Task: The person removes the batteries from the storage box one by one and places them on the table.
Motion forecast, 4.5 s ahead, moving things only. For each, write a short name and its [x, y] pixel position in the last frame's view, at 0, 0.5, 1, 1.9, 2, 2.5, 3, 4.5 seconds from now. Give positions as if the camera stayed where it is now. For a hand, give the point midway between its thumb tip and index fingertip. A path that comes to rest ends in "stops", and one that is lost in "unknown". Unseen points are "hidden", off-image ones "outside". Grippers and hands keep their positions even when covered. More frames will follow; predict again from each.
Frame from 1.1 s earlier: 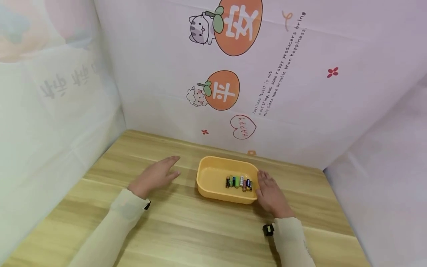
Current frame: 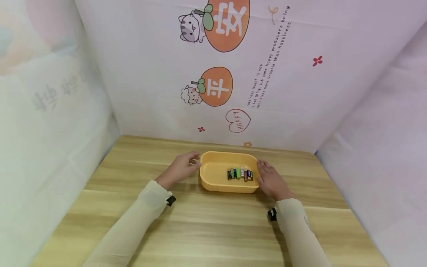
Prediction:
left hand: [206, 159] [219, 161] [229, 165] [228, 167] [229, 169] [231, 169] [234, 171] [238, 169]

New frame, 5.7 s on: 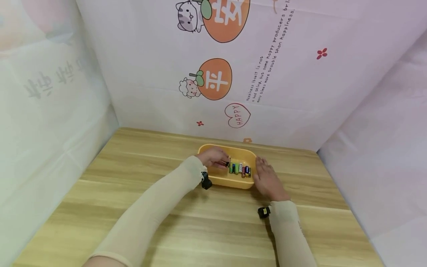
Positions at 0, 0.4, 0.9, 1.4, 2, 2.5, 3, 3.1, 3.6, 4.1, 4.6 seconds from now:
black and gold battery: [228, 163] [220, 159] [202, 154] [191, 156] [181, 161] stops
left hand: [234, 159] [225, 156] [208, 150] [196, 153] [186, 158] [184, 158] [185, 159] [185, 160] [185, 161] stops

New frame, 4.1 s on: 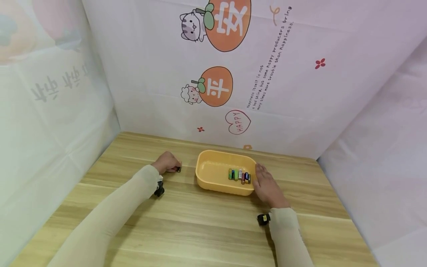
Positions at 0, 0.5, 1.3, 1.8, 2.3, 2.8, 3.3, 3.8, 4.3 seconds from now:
left hand: [185, 166] [184, 168] [185, 167] [185, 164] [187, 156] [196, 149] [209, 153] [216, 155] [221, 158]

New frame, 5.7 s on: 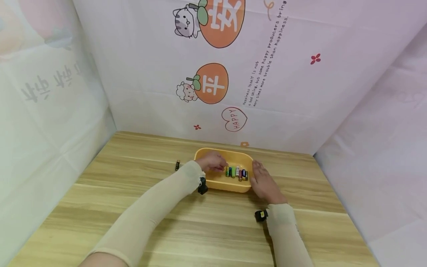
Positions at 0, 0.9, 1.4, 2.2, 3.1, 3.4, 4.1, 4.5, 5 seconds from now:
green battery: [227, 171] [227, 171] [227, 173] [229, 174] [229, 174] [229, 171] [223, 165] [218, 163] [209, 157]
left hand: [231, 165] [232, 168] [231, 171] [231, 173] [235, 170] [235, 166] [232, 159] [226, 156] [217, 151]

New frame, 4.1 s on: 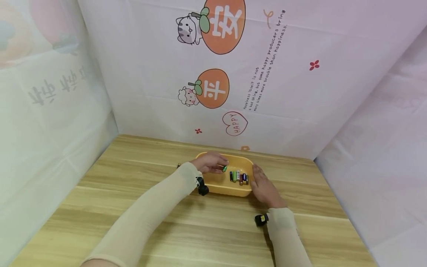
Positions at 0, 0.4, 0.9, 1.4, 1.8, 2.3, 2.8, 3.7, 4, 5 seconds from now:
green battery: [224, 168] [219, 166] [210, 160] [203, 159] [197, 160] [187, 164] [179, 166] [170, 168] stops
left hand: [233, 163] [227, 159] [217, 154] [211, 152] [204, 153] [194, 157] [186, 160] [177, 162] stops

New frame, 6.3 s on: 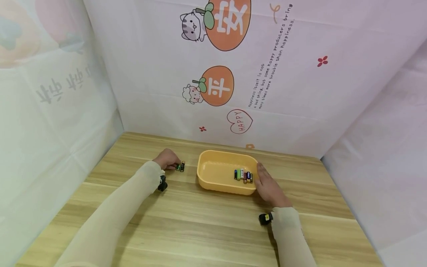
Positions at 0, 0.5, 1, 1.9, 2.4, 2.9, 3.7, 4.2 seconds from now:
left hand: [184, 162] [184, 161] [180, 157] [196, 151] [207, 153] [214, 154] [224, 161] [227, 163]

